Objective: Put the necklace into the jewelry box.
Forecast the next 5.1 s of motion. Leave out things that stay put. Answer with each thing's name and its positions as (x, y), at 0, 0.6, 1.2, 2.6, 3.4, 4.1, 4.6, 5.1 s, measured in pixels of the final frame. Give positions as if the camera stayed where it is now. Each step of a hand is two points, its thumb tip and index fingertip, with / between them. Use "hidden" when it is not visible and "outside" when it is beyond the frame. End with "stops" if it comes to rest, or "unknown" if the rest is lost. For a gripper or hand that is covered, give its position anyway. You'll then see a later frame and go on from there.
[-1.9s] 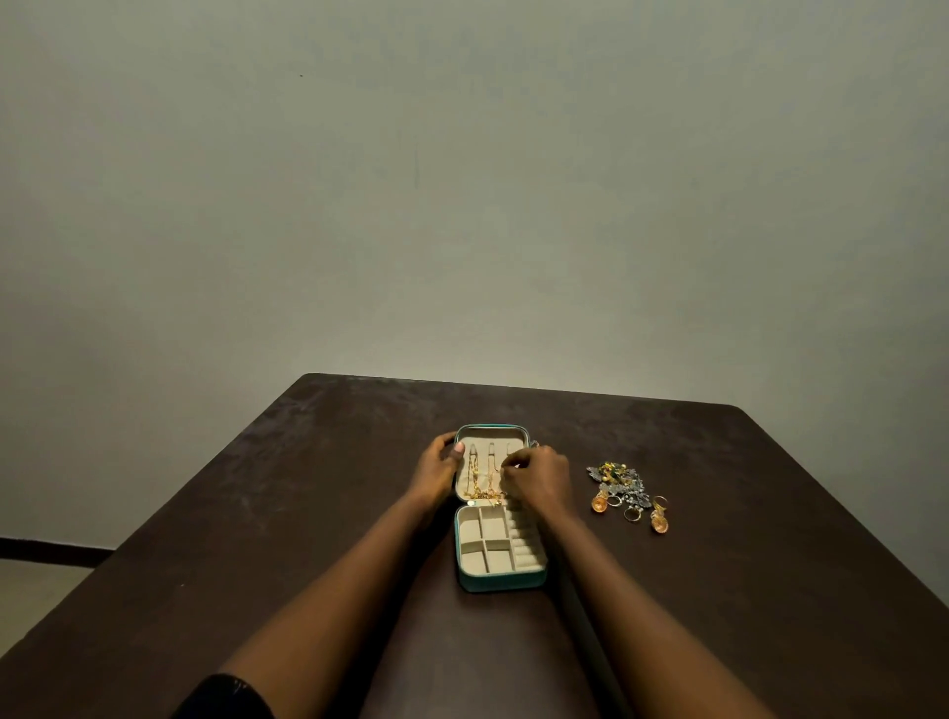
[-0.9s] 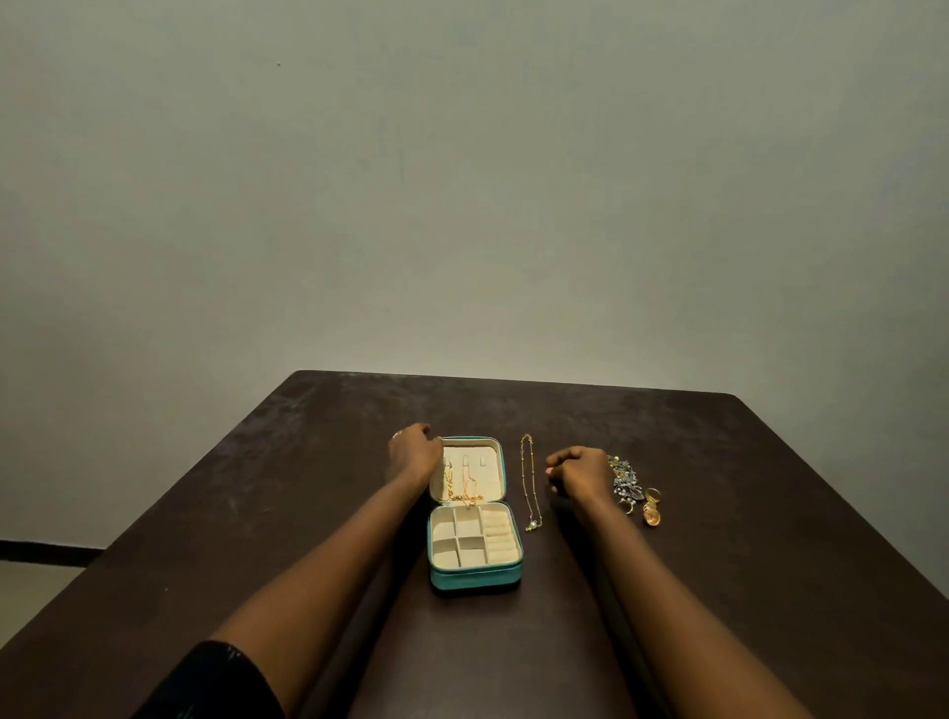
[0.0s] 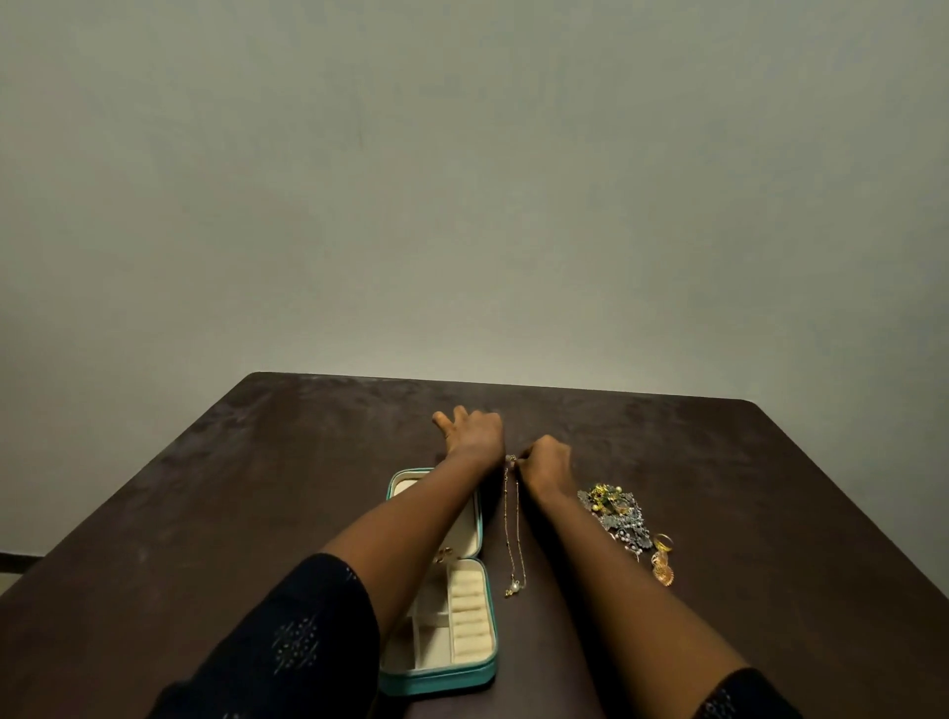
thin gold chain necklace with pendant: (513, 531) (521, 533) (547, 541) (487, 658) (420, 652) (450, 538) (428, 518) (422, 535)
left hand: (493, 443)/(489, 430) (515, 443)/(506, 449) (513, 407)/(500, 404) (474, 416)/(506, 462) (457, 392)/(542, 435) (425, 413)/(425, 449) (423, 469)/(447, 475) (446, 465)/(462, 459)
right hand: (525, 464)/(523, 470) (534, 450)/(529, 455) (554, 431)/(554, 436) (535, 441)/(536, 470) (495, 473)/(483, 466) (518, 444)/(518, 441) (476, 440)/(471, 421) (455, 470)/(440, 462)

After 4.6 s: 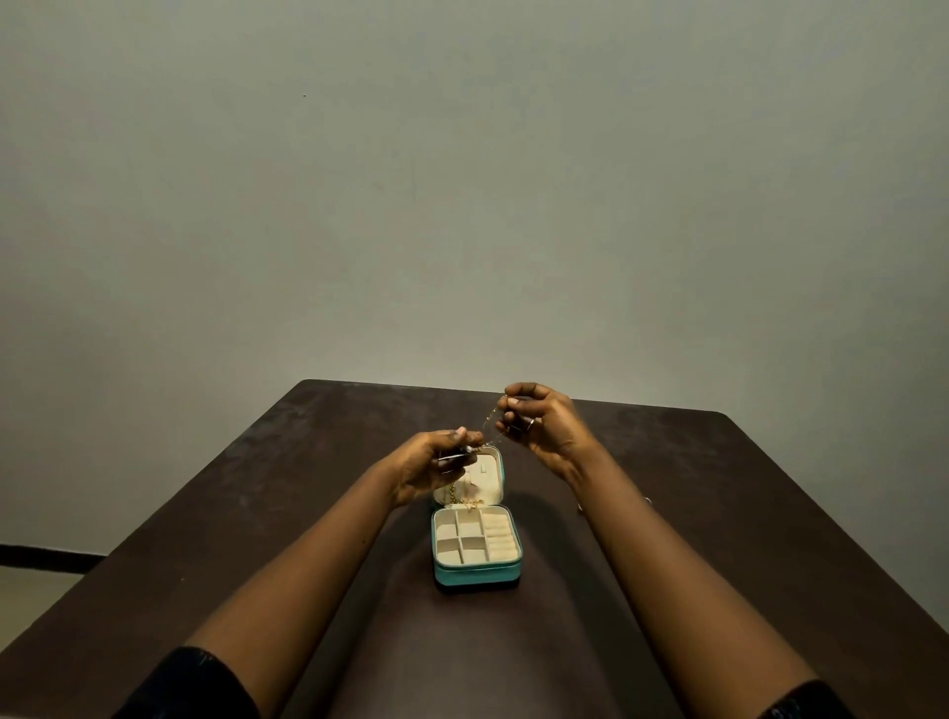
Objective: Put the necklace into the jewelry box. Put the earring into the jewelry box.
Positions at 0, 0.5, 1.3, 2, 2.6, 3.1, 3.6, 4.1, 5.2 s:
teal jewelry box: (474, 519) (474, 519) (474, 519) (476, 521) (475, 525) (475, 532) (470, 533) (471, 498) (494, 495)
thin gold chain necklace with pendant: (491, 427) (481, 442) (478, 448) (478, 454) (482, 463) (485, 478) (488, 491) (514, 451) (514, 451)
left hand: (466, 434)/(483, 439) (484, 428)/(494, 428) (473, 447)/(469, 442) (470, 460)/(474, 465) (473, 468)/(477, 469) (477, 485)/(474, 476) (455, 468)/(434, 488) (431, 433)/(437, 434) (454, 436)/(472, 449)
right hand: (507, 409)/(505, 393) (491, 432)/(482, 423) (495, 450)/(492, 451) (505, 454)/(499, 458) (493, 470)/(501, 467) (501, 476)/(502, 481) (496, 493)/(499, 486) (499, 481)/(496, 444) (522, 487)/(523, 460)

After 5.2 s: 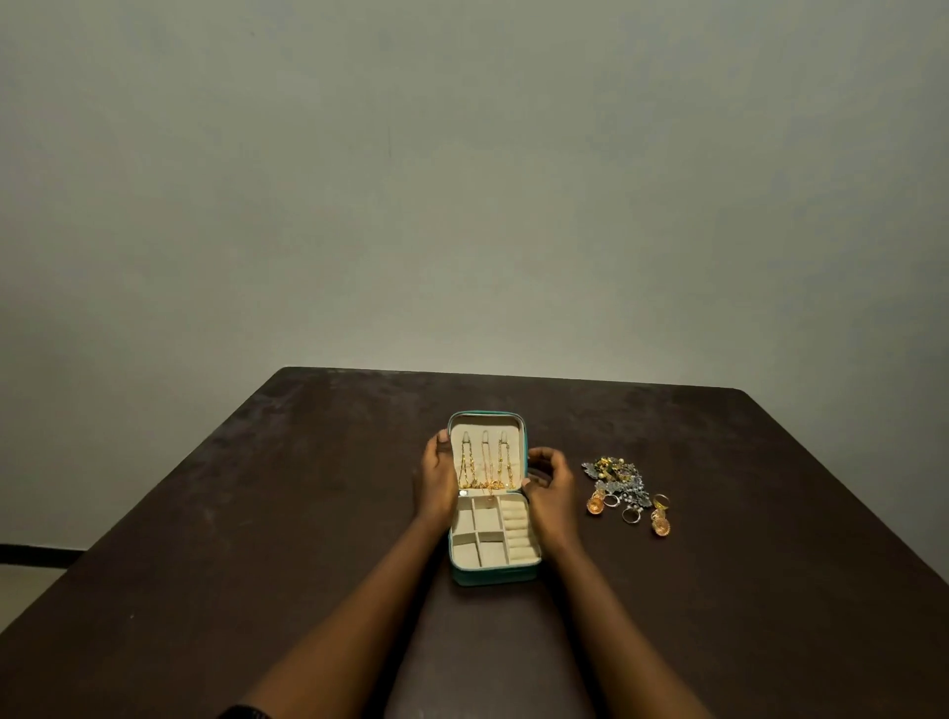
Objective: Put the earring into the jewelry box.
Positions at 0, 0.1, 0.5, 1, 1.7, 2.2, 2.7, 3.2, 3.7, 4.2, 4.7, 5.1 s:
teal jewelry box: (491, 500) (497, 497) (506, 496) stops
gold ring: (632, 514) (632, 514) hidden hidden (531, 477) (528, 488) (527, 498) stops
wide gold ring: (660, 501) (660, 501) (660, 501) (660, 501) (660, 501) (660, 501) (660, 501) (660, 501) (661, 500) (661, 498) (613, 469) (603, 462)
left hand: (444, 430)/(465, 443) (456, 435)/(480, 444) (463, 448)/(475, 443) (460, 445)/(470, 433) stops
right hand: (523, 485)/(523, 456) (529, 484)/(530, 459) (600, 483)/(594, 471) (637, 507)/(635, 497) (540, 484)/(532, 467) (533, 488)/(522, 475) (525, 496)/(520, 489) (526, 499)/(527, 488) (661, 490)/(663, 483) (661, 490)/(662, 495) (627, 450)/(619, 462) (604, 482)/(592, 466)

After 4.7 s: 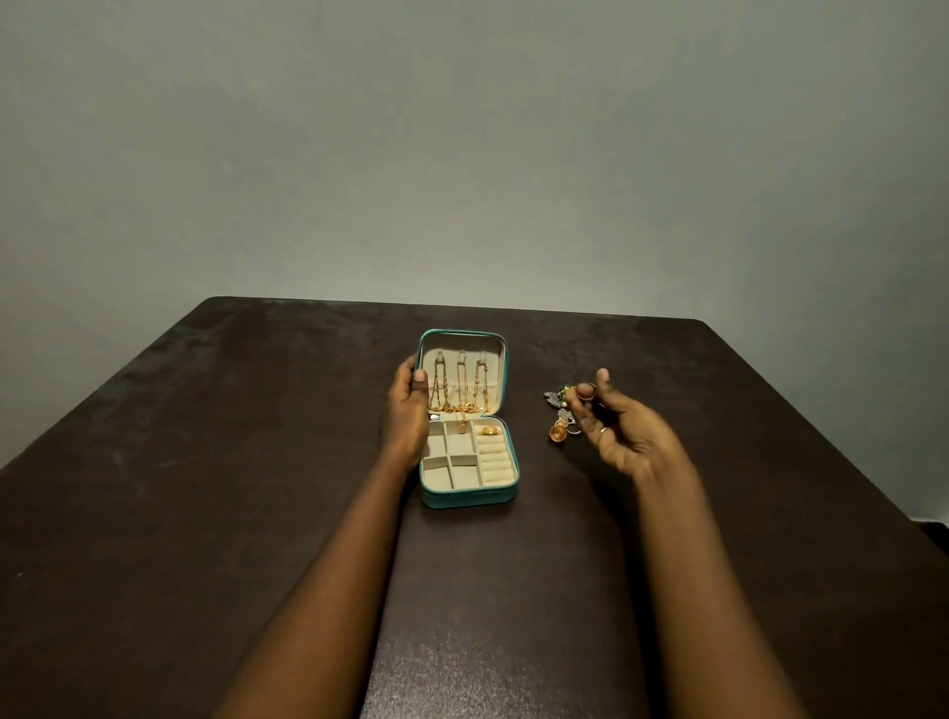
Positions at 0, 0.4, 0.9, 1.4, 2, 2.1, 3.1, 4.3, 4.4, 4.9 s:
wide gold ring: (578, 394) (569, 387) (565, 380) (523, 391) (499, 413) (495, 419) (488, 440) stops
right hand: (594, 373)/(586, 385) (569, 407)/(558, 390) (561, 380)/(557, 376) (525, 403)/(517, 384) (509, 412)/(506, 396) (504, 417)/(504, 402) (516, 426)/(505, 415) (580, 428)/(575, 417) (577, 430)/(570, 421) (594, 415)/(578, 415)

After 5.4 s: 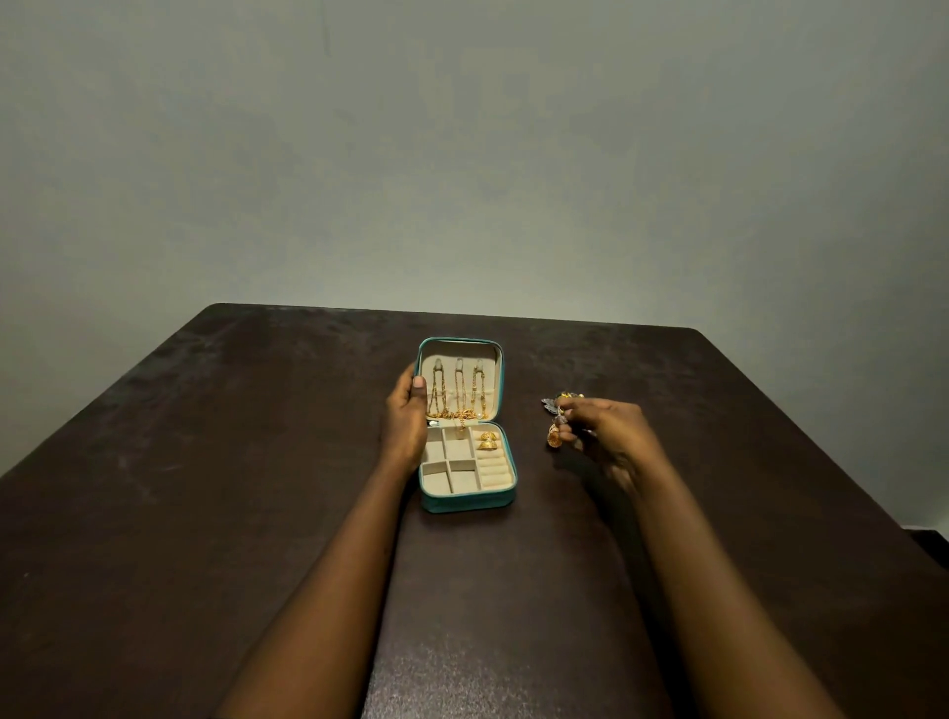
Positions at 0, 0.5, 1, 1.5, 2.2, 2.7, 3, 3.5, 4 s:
silver ring: (565, 414) (545, 414) (513, 425) (498, 446) (487, 450) stops
right hand: (568, 419)/(556, 408) (551, 431)/(545, 410) (512, 442)/(511, 425) (496, 457)/(490, 439) (485, 449)/(490, 434) (485, 453)/(484, 440) (484, 447)/(488, 437) (490, 451)/(489, 445) (504, 453)/(498, 445)

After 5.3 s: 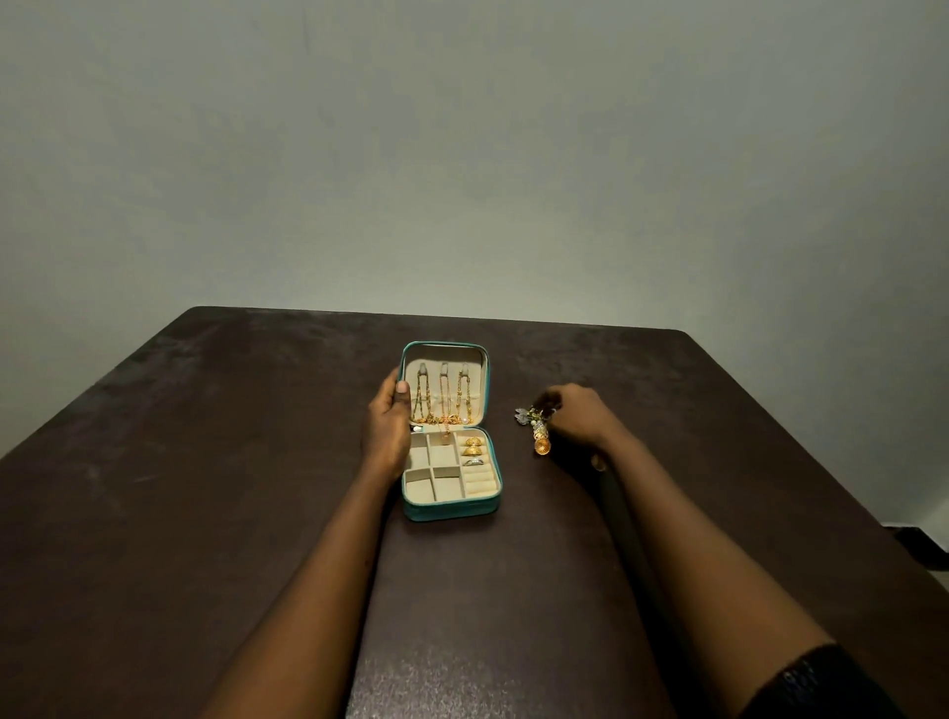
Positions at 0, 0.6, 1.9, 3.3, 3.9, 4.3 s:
small gold ring: (546, 412) (558, 408) (516, 406) (479, 464) stops
right hand: (562, 417)/(537, 406) (561, 408)/(556, 406) (521, 417)/(510, 404) (491, 461)/(478, 448) (482, 466)/(477, 455) (488, 466)/(480, 456)

